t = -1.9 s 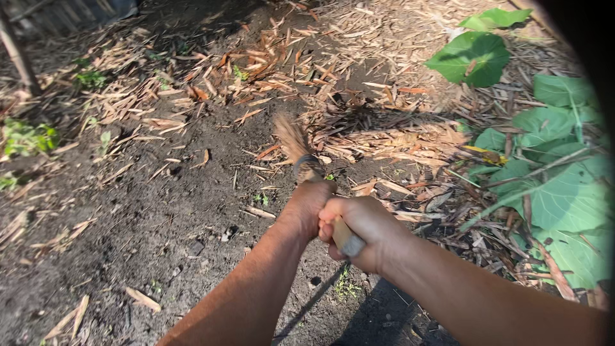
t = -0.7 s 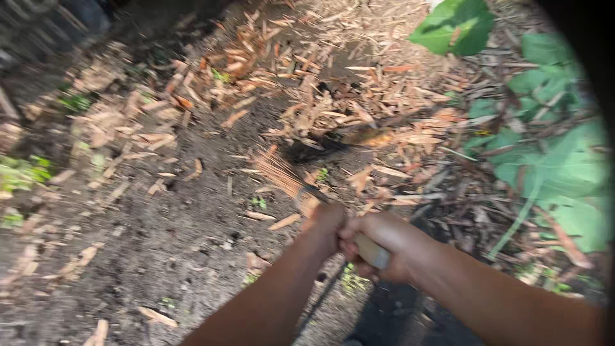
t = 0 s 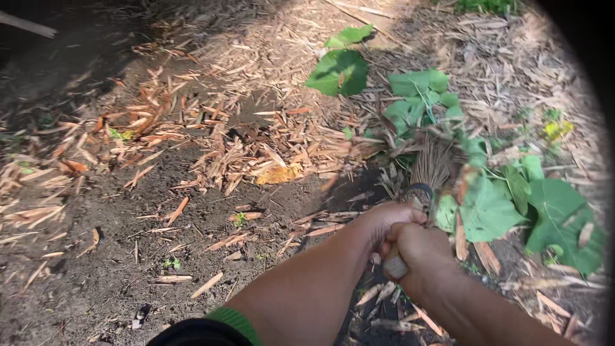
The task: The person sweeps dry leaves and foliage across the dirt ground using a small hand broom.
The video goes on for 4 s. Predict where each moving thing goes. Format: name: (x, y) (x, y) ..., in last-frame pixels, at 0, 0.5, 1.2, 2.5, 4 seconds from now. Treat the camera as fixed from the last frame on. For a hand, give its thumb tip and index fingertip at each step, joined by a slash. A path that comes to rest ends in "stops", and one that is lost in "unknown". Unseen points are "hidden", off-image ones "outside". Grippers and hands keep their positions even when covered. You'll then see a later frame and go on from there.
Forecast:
stick hand broom with wooden handle: (419, 194) (240, 197) (220, 167) (184, 172) (265, 144)
bunch of large green leaves: (490, 197) (447, 173) stops
left hand: (421, 221)/(426, 221) (269, 207)/(272, 215) (236, 190)/(241, 194) (231, 178)/(237, 185) (296, 165)/(298, 168)
right hand: (386, 232)/(390, 229) (259, 233)/(263, 235) (203, 211)/(202, 214) (207, 196)/(210, 198) (276, 166)/(277, 167)

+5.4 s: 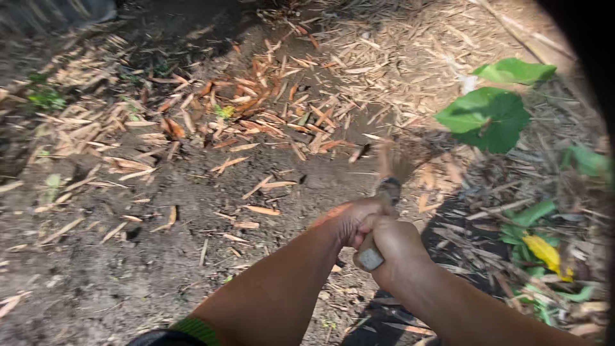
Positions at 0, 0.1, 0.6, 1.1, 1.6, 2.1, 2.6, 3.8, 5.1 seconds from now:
stick hand broom with wooden handle: (389, 187) (405, 185) (456, 236) (576, 186) (337, 146) (352, 160) (425, 132) (500, 124) (436, 74)
left hand: (393, 217)/(394, 222) (394, 218)/(392, 217) (468, 265)/(460, 264) (564, 231)/(549, 233) (357, 167)/(361, 172) (376, 189)/(377, 192) (428, 168)/(421, 164) (504, 152)/(501, 164) (450, 104)/(444, 113)
right hand: (363, 226)/(366, 222) (357, 235)/(361, 227) (462, 275)/(462, 275) (520, 244)/(520, 237) (360, 188)/(362, 193) (371, 185)/(372, 186) (395, 174)/(397, 173) (516, 164)/(512, 166) (442, 101)/(440, 104)

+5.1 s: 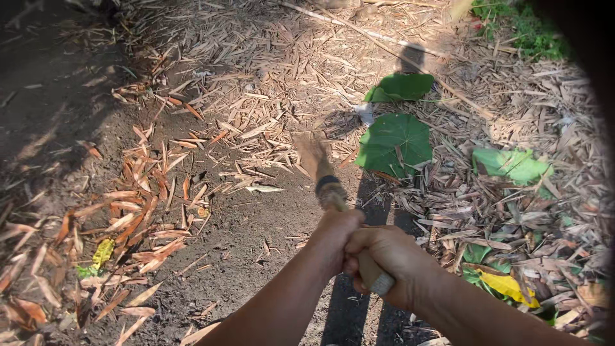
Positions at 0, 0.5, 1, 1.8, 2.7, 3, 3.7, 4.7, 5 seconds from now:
stick hand broom with wooden handle: (330, 189) (375, 207) (443, 163) (399, 158) (515, 178) (607, 184) outside outside outside
large round green leaf: (395, 144) (395, 144) (395, 144) (395, 144) (488, 156) (499, 132) stops
left hand: (360, 217)/(357, 222) (392, 222)/(393, 230) (452, 179)/(462, 185) (419, 179)/(415, 180) (538, 211)/(529, 211) (595, 213)/(594, 219) outside outside outside
right hand: (351, 244)/(350, 245) (398, 245)/(401, 244) (472, 200)/(470, 196) (415, 175)/(417, 176) (524, 221)/(524, 223) (598, 248)/(596, 242) outside outside outside

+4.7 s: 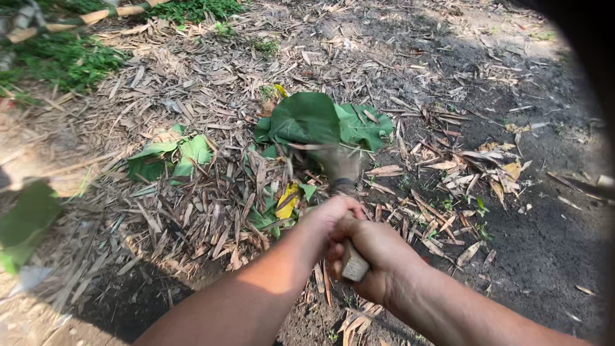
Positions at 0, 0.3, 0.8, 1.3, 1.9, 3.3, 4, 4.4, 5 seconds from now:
stick hand broom with wooden handle: (343, 187) (395, 241) (222, 201) (327, 242) (299, 253) outside outside outside (201, 321)
left hand: (355, 198)/(354, 208) (412, 248)/(403, 257) (269, 215)/(270, 222) (334, 258)/(332, 267) (325, 258)/(327, 266) outside outside (238, 344)/outside (234, 314)/(229, 330)
right hand: (329, 231)/(332, 229) (365, 277)/(371, 270) (232, 249)/(237, 247) (282, 295)/(288, 287) (317, 316)/(318, 308) outside outside outside outside

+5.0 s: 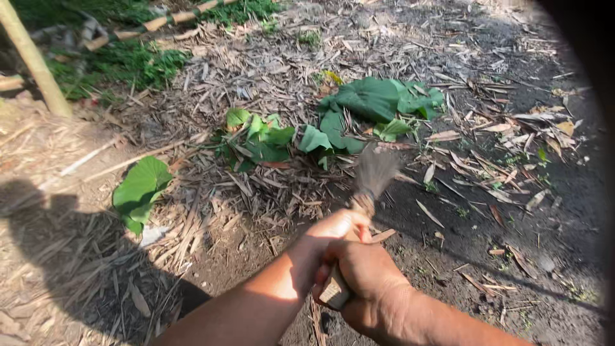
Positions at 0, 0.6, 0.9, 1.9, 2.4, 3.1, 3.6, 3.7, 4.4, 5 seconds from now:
stick hand broom with wooden handle: (362, 204) (433, 193) (527, 204) (426, 138) (522, 201) outside (485, 164) (463, 144) (554, 148) (519, 129)
left hand: (363, 219)/(361, 231) (438, 212)/(441, 224) (517, 225)/(510, 232) (454, 171)/(453, 176) (527, 215)/(526, 226) (599, 220)/(595, 227) (493, 190)/(494, 198) (479, 169)/(483, 177) (564, 184)/(562, 191) (522, 159)/(534, 169)
right hand: (322, 250)/(323, 248) (461, 241)/(468, 242) (517, 231)/(516, 233) (453, 174)/(452, 179) (512, 204)/(516, 203) (614, 210)/(611, 211) (493, 181)/(495, 184) (483, 157)/(483, 162) (552, 155)/(550, 161) (587, 153)/(582, 156)

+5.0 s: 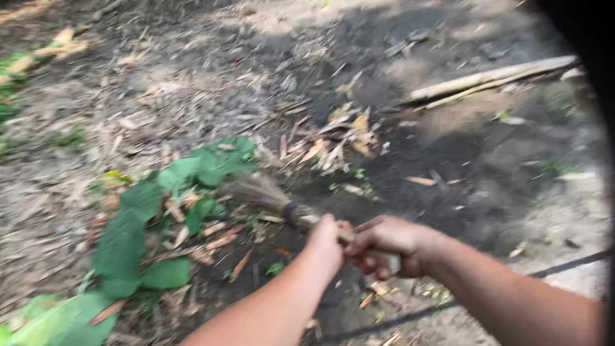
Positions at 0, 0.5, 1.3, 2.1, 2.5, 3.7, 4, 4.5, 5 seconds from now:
stick hand broom with wooden handle: (296, 214) (403, 187) (258, 164) (324, 161) (317, 126) (229, 114) (297, 88) (360, 108) (305, 87)
left hand: (328, 217)/(341, 227) (408, 219)/(415, 234) (296, 170)/(313, 177) (349, 175)/(352, 178) (334, 138)/(343, 146) (262, 125)/(274, 128) (321, 102)/(325, 107) (372, 130)/(373, 133) (324, 102)/(329, 105)
right hand: (351, 253)/(350, 251) (390, 222)/(394, 227) (305, 181)/(302, 180) (342, 169)/(345, 171) (357, 149)/(351, 150) (280, 120)/(270, 125) (306, 104)/(307, 109) (356, 110)/(357, 111) (354, 89)/(344, 92)

